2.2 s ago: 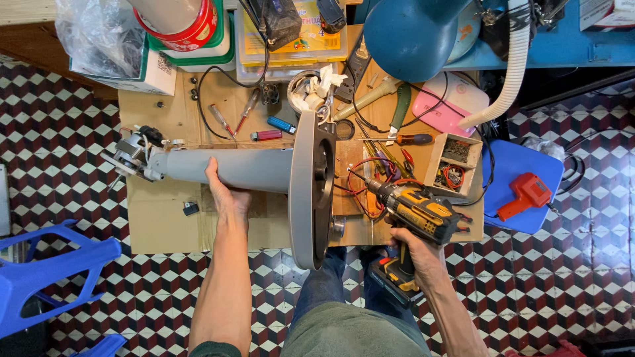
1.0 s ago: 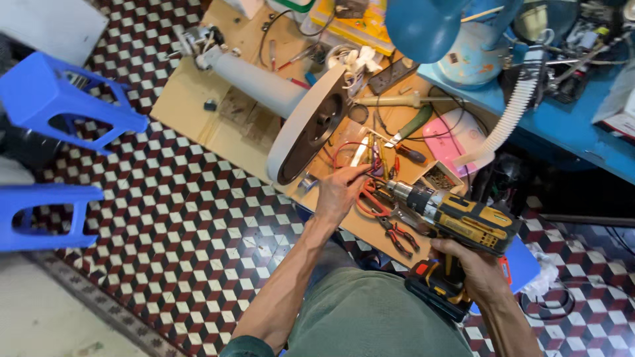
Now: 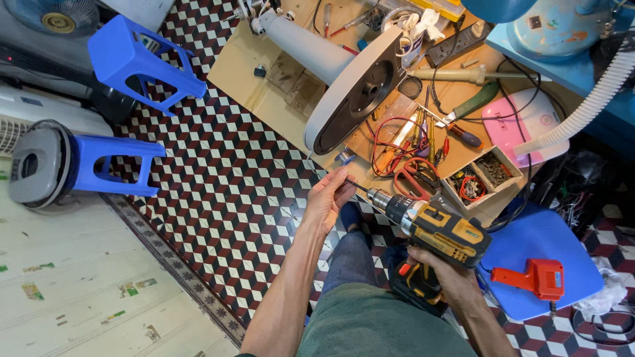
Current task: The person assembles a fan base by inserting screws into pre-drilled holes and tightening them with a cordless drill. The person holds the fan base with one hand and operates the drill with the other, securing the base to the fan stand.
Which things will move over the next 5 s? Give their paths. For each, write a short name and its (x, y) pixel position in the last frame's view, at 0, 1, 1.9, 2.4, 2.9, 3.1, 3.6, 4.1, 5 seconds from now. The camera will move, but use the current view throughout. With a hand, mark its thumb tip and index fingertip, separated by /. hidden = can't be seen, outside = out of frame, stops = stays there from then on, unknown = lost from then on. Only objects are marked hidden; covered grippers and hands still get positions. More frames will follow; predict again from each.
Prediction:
yellow and black cordless drill: (439, 229) (394, 246) (382, 221) (385, 216) (388, 214) (391, 212) (392, 209) (390, 209) (416, 205)
left hand: (341, 173)/(344, 170) (324, 166)/(326, 163) (319, 154)/(325, 147) (315, 159)/(303, 147) (322, 144)/(313, 137) (322, 144)/(314, 135) (322, 144)/(313, 134) (322, 144)/(314, 138) (320, 143)/(308, 138)
right hand: (414, 250)/(413, 241) (365, 258)/(369, 249) (351, 228)/(355, 212) (353, 225)/(356, 209) (356, 220)/(359, 209) (358, 217)/(359, 210) (360, 214)/(360, 209) (357, 215)/(358, 207) (387, 215)/(394, 201)

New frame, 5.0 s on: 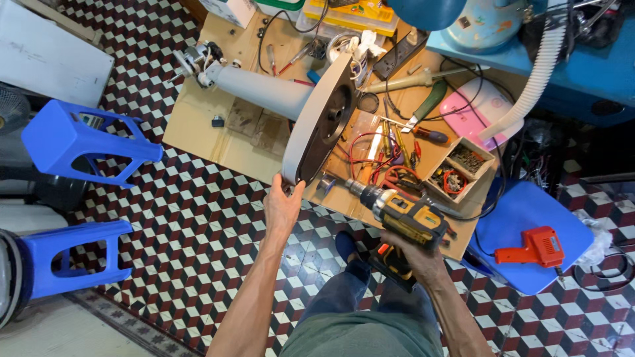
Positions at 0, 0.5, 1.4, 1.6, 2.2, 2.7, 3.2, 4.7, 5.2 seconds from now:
yellow and black cordless drill: (408, 219) (410, 141) (447, 207) (436, 216) (419, 247) (398, 247) (385, 245) (385, 235) (383, 234)
left hand: (302, 182)/(289, 179) (321, 213)/(293, 204) (336, 159)/(351, 158) (333, 168)/(343, 165) (314, 207)/(319, 210) (314, 201)/(323, 199) (309, 193)/(318, 188) (298, 196)/(293, 182) (297, 198)/(290, 181)
right hand: (384, 236)/(387, 220) (391, 158)/(390, 158) (416, 229)/(413, 210) (407, 237)/(405, 217) (395, 270)/(391, 254) (372, 267)/(370, 252) (361, 260)/(359, 245) (360, 248)/(360, 241) (357, 249)/(356, 241)

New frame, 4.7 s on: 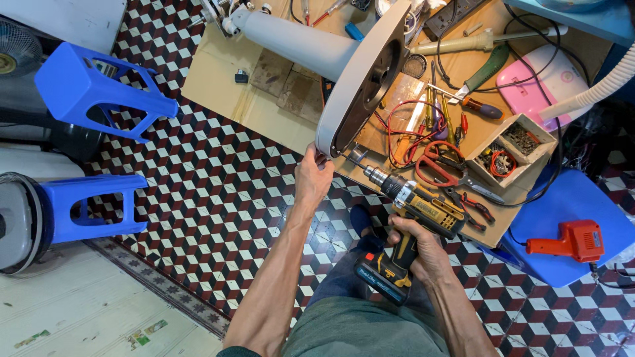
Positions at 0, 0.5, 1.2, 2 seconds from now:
yellow and black cordless drill: (427, 209) (424, 208) (423, 209) (514, 142)
left hand: (329, 160)/(323, 144) (328, 162)/(321, 143) (332, 161)/(322, 145) (324, 145)/(306, 146)
right hand: (398, 221)/(396, 213) (395, 222)/(392, 213) (399, 224)/(402, 208) (486, 153)/(479, 144)

